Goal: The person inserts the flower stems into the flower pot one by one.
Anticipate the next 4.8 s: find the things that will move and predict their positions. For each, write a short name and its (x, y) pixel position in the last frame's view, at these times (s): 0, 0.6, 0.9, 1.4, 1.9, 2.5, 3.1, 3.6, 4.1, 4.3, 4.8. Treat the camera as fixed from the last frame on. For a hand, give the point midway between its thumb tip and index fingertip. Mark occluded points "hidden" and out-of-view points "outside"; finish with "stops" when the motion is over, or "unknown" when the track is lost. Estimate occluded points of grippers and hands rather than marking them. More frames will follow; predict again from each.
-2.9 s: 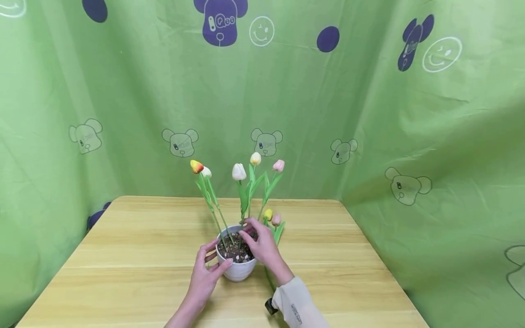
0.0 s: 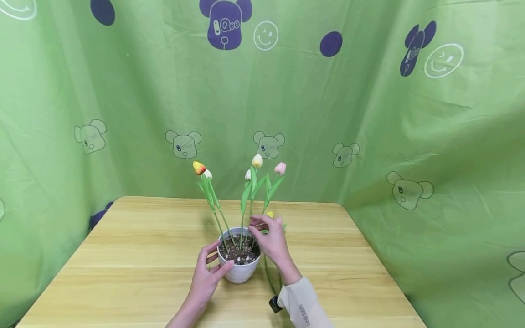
pink tulip: (280, 242) (280, 242) (280, 242) (279, 253) (278, 253) (280, 254) (284, 249) (289, 234) (296, 222) (298, 217) (301, 206)
right hand: (263, 222) (292, 225) (295, 237) (293, 249) (289, 254) (291, 256) (295, 249) (297, 238) (300, 227) (301, 223) (299, 214)

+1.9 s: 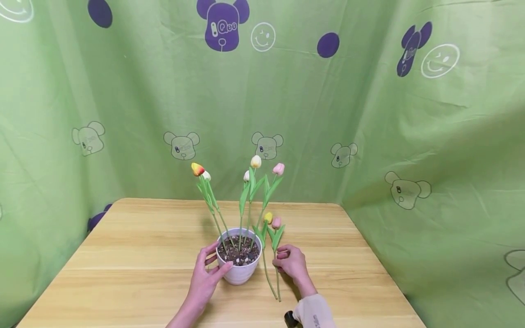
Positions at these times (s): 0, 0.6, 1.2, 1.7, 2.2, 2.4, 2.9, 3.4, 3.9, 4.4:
pink tulip: (276, 253) (277, 253) (281, 248) (285, 233) (291, 221) (292, 215) (293, 205) (291, 201) (288, 202) (270, 205)
right hand: (288, 255) (290, 257) (294, 250) (296, 238) (299, 228) (299, 223) (298, 215) (295, 213) (290, 213) (276, 218)

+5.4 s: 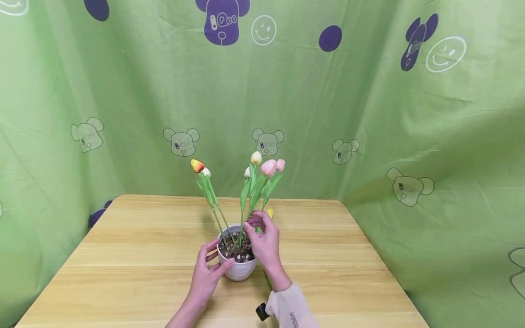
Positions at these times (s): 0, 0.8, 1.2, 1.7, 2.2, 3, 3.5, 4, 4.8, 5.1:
pink tulip: (253, 203) (232, 209) (222, 213) (219, 215) (218, 212) stops
yellow tulip: (270, 214) (270, 214) (270, 214) (270, 214) (270, 214) (270, 214) (270, 214) (270, 214) (267, 252) (266, 252)
right hand: (260, 218) (245, 227) (239, 231) (238, 233) (237, 230) (246, 223) (286, 216) (284, 237) (276, 253) (277, 255)

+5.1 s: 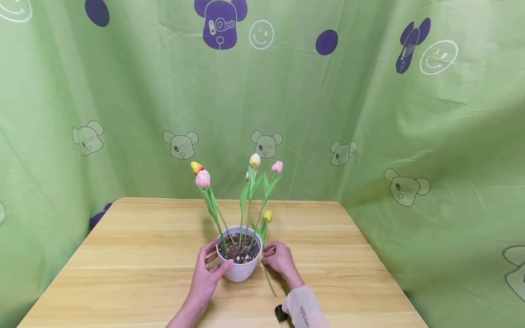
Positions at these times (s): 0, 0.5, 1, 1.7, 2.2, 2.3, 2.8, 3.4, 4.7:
yellow tulip: (262, 248) (264, 248) (273, 244) (295, 214) (297, 201) (296, 200) (281, 200) (268, 199) (257, 211)
right hand: (276, 255) (278, 256) (286, 248) (302, 227) (300, 217) (298, 216) (284, 219) (276, 223) (267, 237)

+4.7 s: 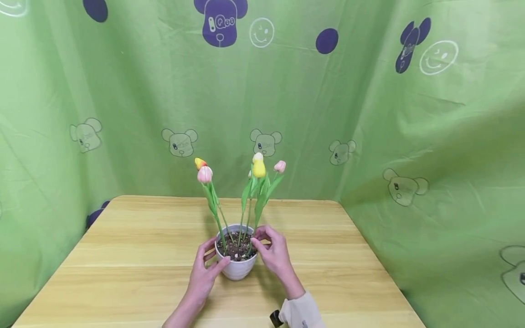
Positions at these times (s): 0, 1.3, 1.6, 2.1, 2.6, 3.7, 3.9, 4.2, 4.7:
yellow tulip: (258, 210) (262, 209) (266, 208) (265, 209) (258, 212) (264, 212) (266, 210) (267, 210) (274, 210)
right hand: (265, 236) (264, 235) (266, 232) (262, 229) (263, 227) (268, 229) (268, 229) stops

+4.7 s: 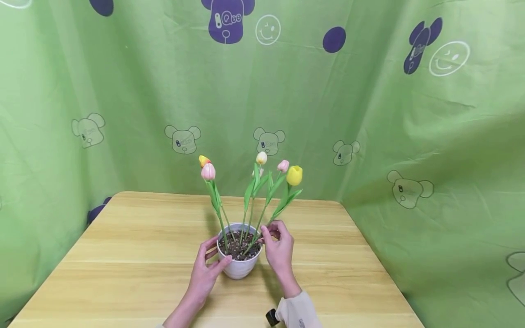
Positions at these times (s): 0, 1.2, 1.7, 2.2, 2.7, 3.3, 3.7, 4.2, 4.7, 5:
yellow tulip: (277, 210) (269, 214) (264, 216) (266, 215) (288, 229) (280, 219) (270, 213) (258, 217) (248, 220) (248, 219)
right hand: (275, 227) (271, 232) (267, 235) (268, 232) (272, 231) (265, 233) (261, 230) (256, 241) (251, 242) (250, 243)

